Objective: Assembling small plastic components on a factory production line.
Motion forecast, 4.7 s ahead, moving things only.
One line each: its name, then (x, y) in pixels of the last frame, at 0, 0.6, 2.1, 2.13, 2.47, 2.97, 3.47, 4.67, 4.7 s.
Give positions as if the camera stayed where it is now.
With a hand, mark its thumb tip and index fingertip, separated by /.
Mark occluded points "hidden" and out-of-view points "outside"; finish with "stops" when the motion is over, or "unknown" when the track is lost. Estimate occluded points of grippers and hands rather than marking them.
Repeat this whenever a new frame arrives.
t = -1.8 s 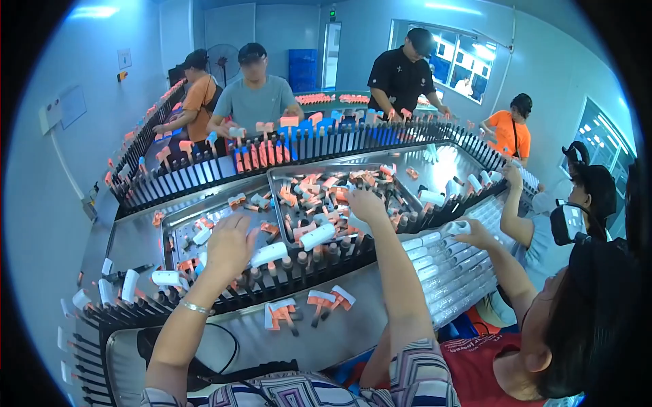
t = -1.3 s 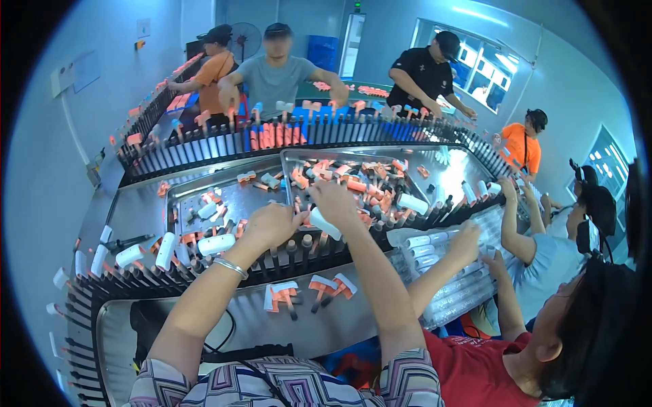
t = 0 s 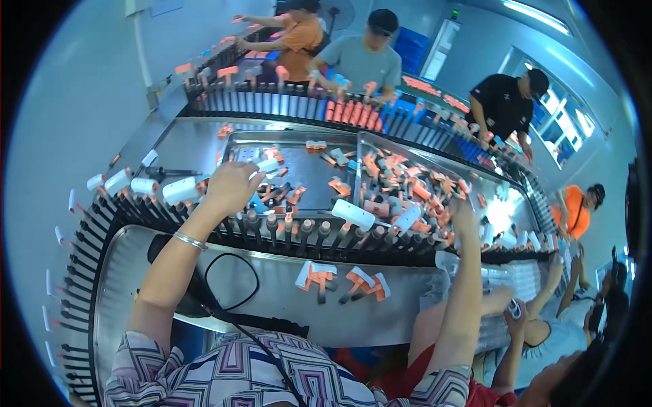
white plastic housing: hidden hidden (321, 223) (319, 222) (283, 214) (279, 223) hidden hidden hidden
left hand: (261, 177)/(253, 174) (198, 210)/(194, 207) (290, 170)/(286, 147) (294, 178)/(287, 159) (271, 184)/(263, 165) (324, 191)/(315, 185) (324, 170)/(320, 147) (339, 148)/(343, 135) (334, 148)/(338, 135)
right hand: (453, 196)/(458, 195) (368, 201)/(373, 200) (305, 179)/(316, 181) (307, 179)/(318, 179) (388, 152)/(395, 155) (341, 173)/(346, 174) (387, 189)/(394, 193) (342, 170)/(347, 168) (335, 172)/(339, 168)

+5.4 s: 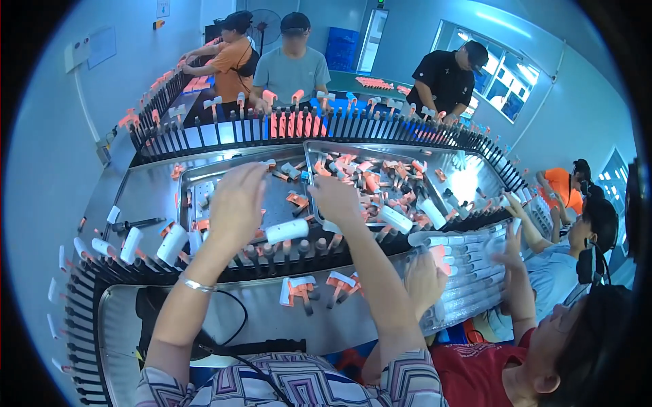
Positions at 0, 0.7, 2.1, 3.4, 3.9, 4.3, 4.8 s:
left hand: (259, 186)/(261, 169) (258, 199)/(254, 184) (256, 190)/(255, 175) (110, 233)/(112, 228) (79, 234)/(83, 229) (65, 251)/(70, 245) (67, 257)/(71, 255)
right hand: (311, 188)/(320, 190) (359, 198)/(361, 196) (284, 203)/(294, 201) (189, 155)/(209, 141) (105, 284)/(97, 280) (78, 258)/(78, 255) (46, 196)/(55, 179)

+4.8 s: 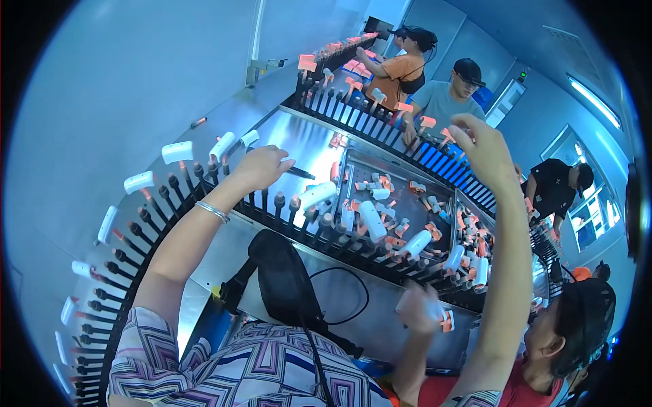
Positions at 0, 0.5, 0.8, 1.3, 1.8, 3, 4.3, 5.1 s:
left hand: (294, 162)/(286, 161) (272, 130)/(267, 118) (272, 140)/(258, 145) (316, 154)/(306, 154) (361, 148)/(356, 130) (416, 179)/(409, 162) (471, 222)/(469, 211) (480, 246)/(471, 237)
right hand: (454, 129)/(455, 122) (299, 168)/(314, 155) (347, 118)/(364, 97) (335, 170)/(346, 156) (383, 184)/(393, 177) (472, 202)/(479, 193) (478, 237)/(476, 232) (515, 232)/(519, 228)

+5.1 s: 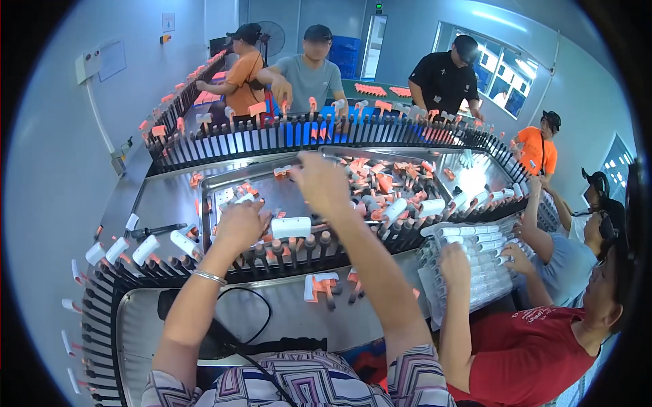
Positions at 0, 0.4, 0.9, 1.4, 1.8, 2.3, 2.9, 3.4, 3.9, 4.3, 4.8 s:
left hand: (268, 216)/(259, 211) (292, 190)/(285, 173) (288, 204)/(280, 190) (345, 198)/(332, 202) (355, 181)/(348, 166) (362, 201)/(354, 194) (382, 196)/(373, 200) (327, 195)/(320, 193) (372, 203)/(361, 204) (373, 178)/(374, 168) (395, 195)/(386, 193)
right hand: (297, 170)/(308, 160) (323, 193)/(330, 188) (380, 178)/(385, 181) (390, 149)/(395, 148) (391, 179)/(395, 180) (435, 167)/(438, 168) (382, 188)/(385, 186) (407, 161)/(413, 157) (398, 170)/(404, 170) (418, 178)/(423, 183) (426, 174)/(430, 174)

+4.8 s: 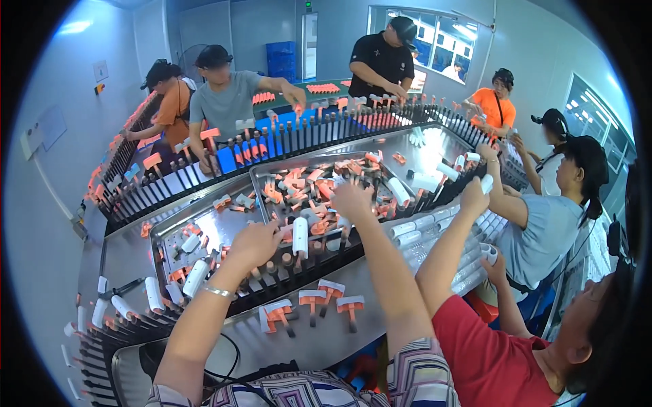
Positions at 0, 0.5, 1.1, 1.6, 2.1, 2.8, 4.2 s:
left hand: (283, 234)/(277, 232) (210, 268)/(208, 261) (136, 286)/(136, 279) (183, 241)/(182, 227) (189, 259)/(187, 250) (214, 261)/(211, 255) (274, 228)/(268, 241)
right hand: (329, 191)/(336, 188) (271, 237)/(276, 237) (207, 233)/(224, 225) (250, 234)/(254, 231) (289, 217)/(305, 213) (296, 177)/(305, 170) (305, 186)/(314, 183)

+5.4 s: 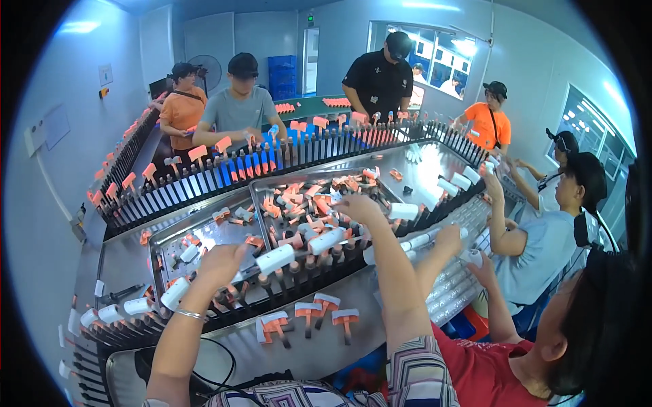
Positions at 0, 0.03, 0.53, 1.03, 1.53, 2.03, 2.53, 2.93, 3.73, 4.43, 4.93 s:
left hand: (242, 249)/(238, 260) (235, 249)/(233, 260) (180, 267)/(175, 264) (220, 267)/(215, 273) (205, 248)/(206, 243) (218, 266)/(213, 269) (260, 250)/(255, 253) (222, 254)/(218, 253) (233, 256)/(230, 251) (265, 248)/(260, 257) (299, 224)/(295, 224)
right hand: (336, 208)/(346, 208) (330, 209)/(340, 210) (291, 239)/(295, 240) (235, 256)/(242, 248) (271, 236)/(284, 238) (312, 186)/(322, 187) (273, 225)/(277, 226) (318, 214)/(330, 214) (335, 206)/(344, 210) (346, 173)/(356, 173) (318, 217)/(322, 220)

